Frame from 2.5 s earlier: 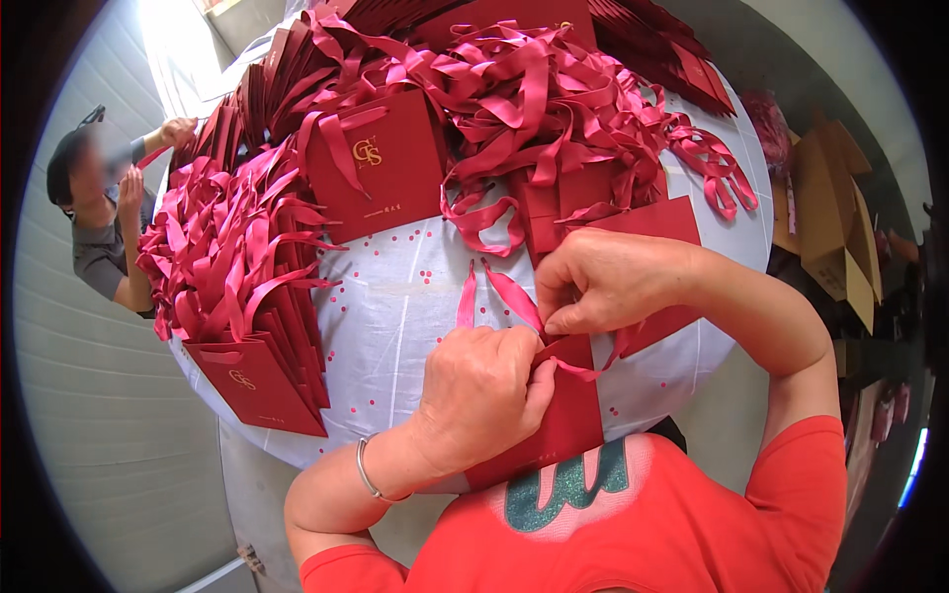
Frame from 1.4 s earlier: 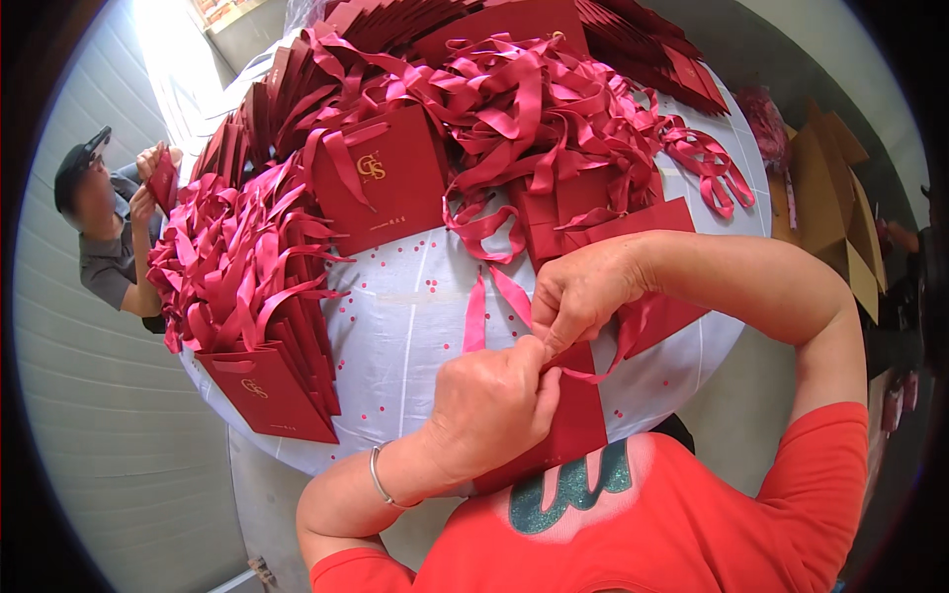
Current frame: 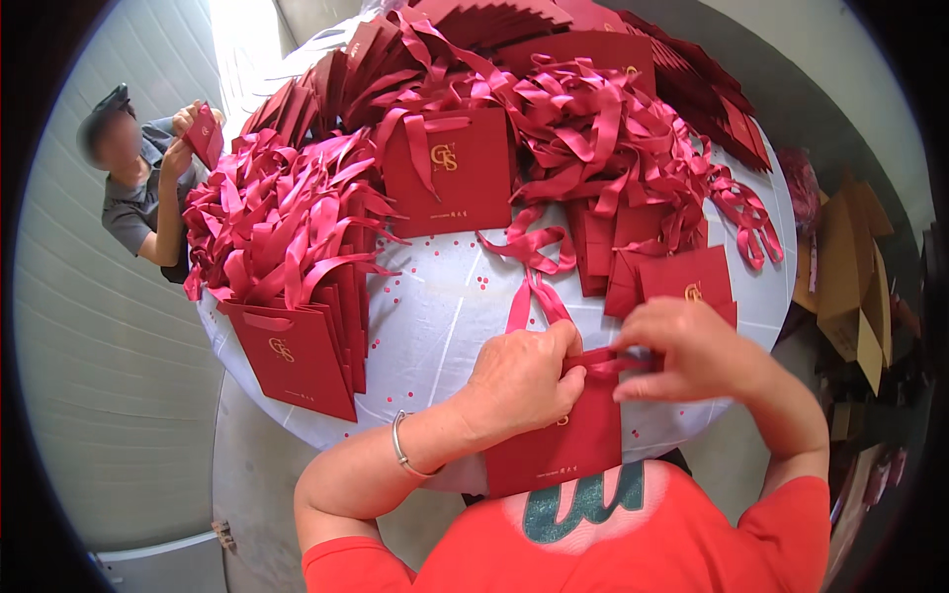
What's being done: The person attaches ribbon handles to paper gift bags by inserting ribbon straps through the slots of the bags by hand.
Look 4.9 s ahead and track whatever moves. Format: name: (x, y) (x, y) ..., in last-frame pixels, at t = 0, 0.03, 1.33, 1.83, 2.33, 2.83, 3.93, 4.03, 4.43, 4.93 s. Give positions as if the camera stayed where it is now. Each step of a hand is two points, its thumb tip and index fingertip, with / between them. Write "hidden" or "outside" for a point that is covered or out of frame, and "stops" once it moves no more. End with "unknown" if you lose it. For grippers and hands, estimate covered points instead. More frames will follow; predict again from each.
pink ribbon strap: (605, 366) (606, 367) (598, 356) (594, 362) (597, 355) (619, 355) (661, 324) (659, 322) (652, 341) (614, 421)
right hand: (625, 389)/(623, 347) (628, 386)/(627, 351) (608, 374)/(589, 351) (607, 375)/(587, 357) (608, 365)/(594, 343) (620, 361)/(642, 336) (713, 382)/(667, 314) (718, 357)/(677, 320) (680, 323)/(684, 325) (642, 492)/(645, 485)

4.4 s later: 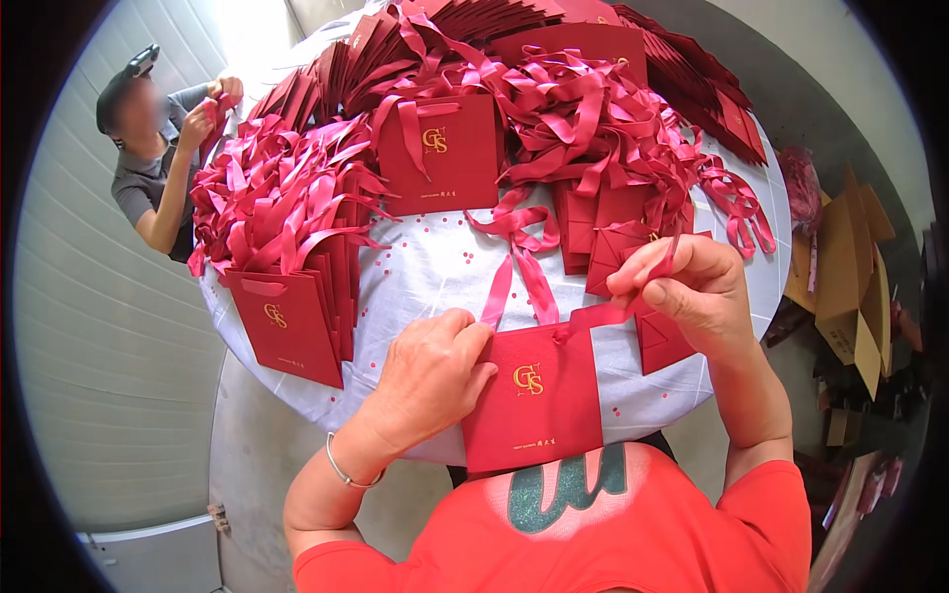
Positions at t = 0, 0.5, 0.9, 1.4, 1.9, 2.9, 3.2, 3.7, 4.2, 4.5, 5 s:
red paper gift bag: (531, 396) (534, 399) (541, 410) (545, 423) (549, 422) (534, 408) (529, 413) (525, 414) stops
pink ribbon strap: (620, 307) (587, 391) (592, 401) (601, 412) (556, 339) (543, 349) (511, 376) stops
left hand: (486, 369)/(485, 336) (533, 352)/(541, 304) (546, 369)/(553, 325) (547, 378)/(548, 346) (541, 350)/(543, 334) (481, 373)/(495, 369) (482, 365)/(495, 369) (479, 365)/(503, 357) (482, 372)/(498, 366) (486, 382)/(497, 375) (484, 387)/(491, 382)
right hand: (648, 290)/(652, 292) (615, 466)/(618, 457) (620, 477)/(620, 463) (627, 468)/(632, 460) (582, 352)/(576, 348) (553, 348)/(557, 340) (535, 377)/(527, 365) (533, 383)/(525, 370) (532, 385)/(521, 373) (529, 384)/(520, 375) (525, 379)/(521, 372)

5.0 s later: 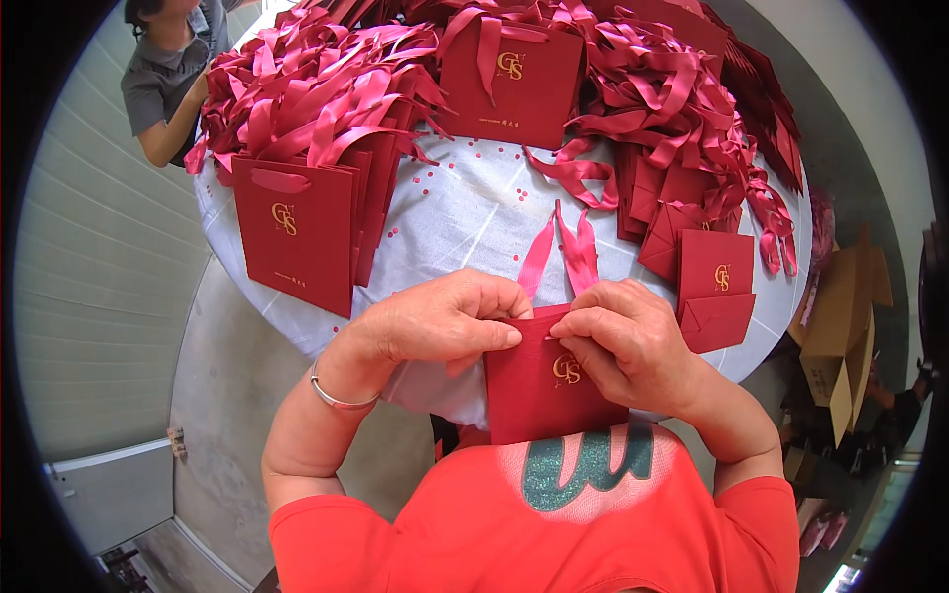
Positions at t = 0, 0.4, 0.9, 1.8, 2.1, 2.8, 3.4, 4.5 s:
red paper gift bag: (553, 380) (551, 383) (518, 390) (583, 394) (599, 383) (595, 380) (591, 393) (495, 88)
pink ribbon strap: (550, 337) (538, 338) (558, 358) (589, 389) (599, 391) (568, 326) (588, 345) (500, 36)
left hand: (522, 341)/(527, 337) (521, 339)/(528, 335) (520, 331)/(531, 329) (507, 344)/(521, 321) (508, 357)/(512, 323) (518, 355)/(511, 328) (530, 345)/(510, 307) (492, 179)/(478, 133)
right hand: (568, 341)/(570, 332) (558, 345)/(557, 334) (545, 355)/(553, 354) (548, 320)/(531, 301) (533, 337)/(511, 317) (570, 199)/(576, 176) (606, 341)/(611, 335) (571, 43)/(587, 34)

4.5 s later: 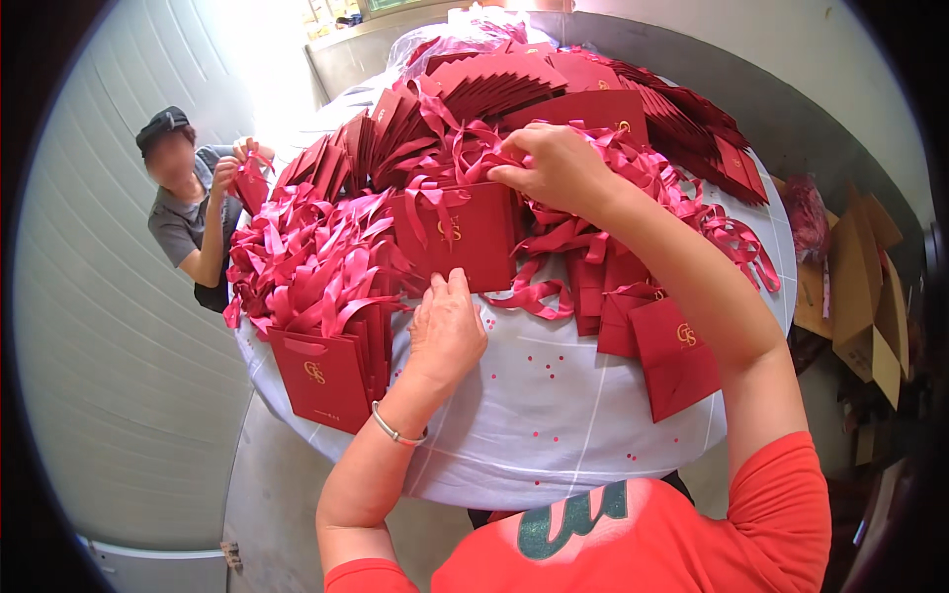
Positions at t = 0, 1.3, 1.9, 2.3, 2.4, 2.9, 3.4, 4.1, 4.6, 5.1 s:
heap of pink ribbons: (608, 190) (620, 175) (634, 189) stops
left hand: (474, 311)/(454, 276) (478, 313)/(467, 280) (498, 307)/(496, 298) (507, 311)/(504, 304) (509, 317)/(505, 310) (558, 364)/(566, 346) outside unknown
right hand: (499, 182)/(513, 165) (590, 180)/(591, 173) (631, 217)/(630, 171) (663, 246)/(663, 199) (673, 319)/(679, 270) (665, 411)/(698, 333) (682, 433)/(719, 340) (665, 422)/(699, 347) (671, 423)/(703, 356) (671, 420)/(709, 349)

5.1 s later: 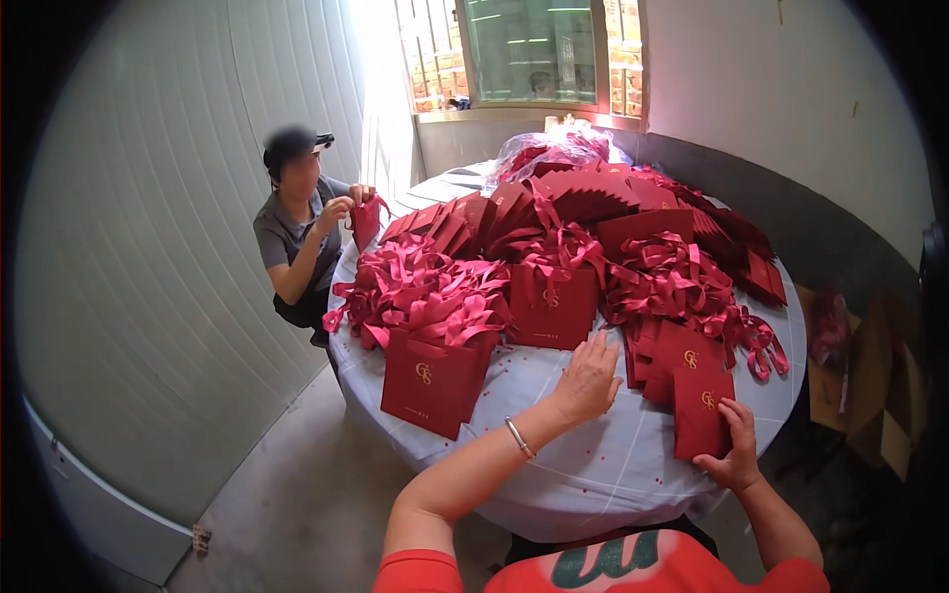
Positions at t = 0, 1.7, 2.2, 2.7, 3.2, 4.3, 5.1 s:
red paper gift bag: (703, 412) (692, 430) (680, 441) (641, 440) (635, 453) (629, 457) (628, 452)
pink ribbon strap: hidden hidden hidden hidden (692, 257) (730, 344) (703, 348)
left hand: (619, 382)/(617, 345) (669, 420)/(683, 404) (670, 417)/(671, 398) (642, 411)/(649, 402) (657, 427)/(655, 419) (657, 422)/(641, 423) (652, 419)/(639, 422)
right hand: (691, 464)/(723, 406) (688, 489)/(701, 439) (683, 496)/(690, 439) (791, 149)/(751, 130) (683, 286)/(686, 282) (736, 340)/(726, 323) (697, 385)/(702, 378)

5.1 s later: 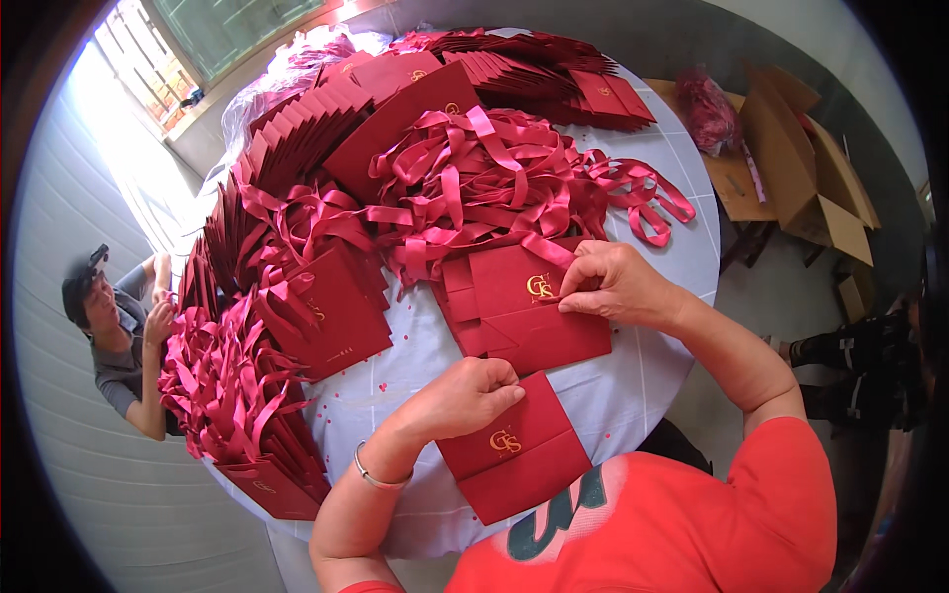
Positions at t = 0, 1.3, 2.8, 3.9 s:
pink ribbon strap: (553, 252) (607, 329) (556, 410) (546, 422)
left hand: (521, 392)/(509, 395) (498, 405)/(510, 404) (508, 421)/(508, 411) (512, 431)/(498, 419)
right hand: (566, 308)/(569, 294) (527, 411)/(523, 402) (514, 394)/(522, 389) (445, 334)/(454, 335)

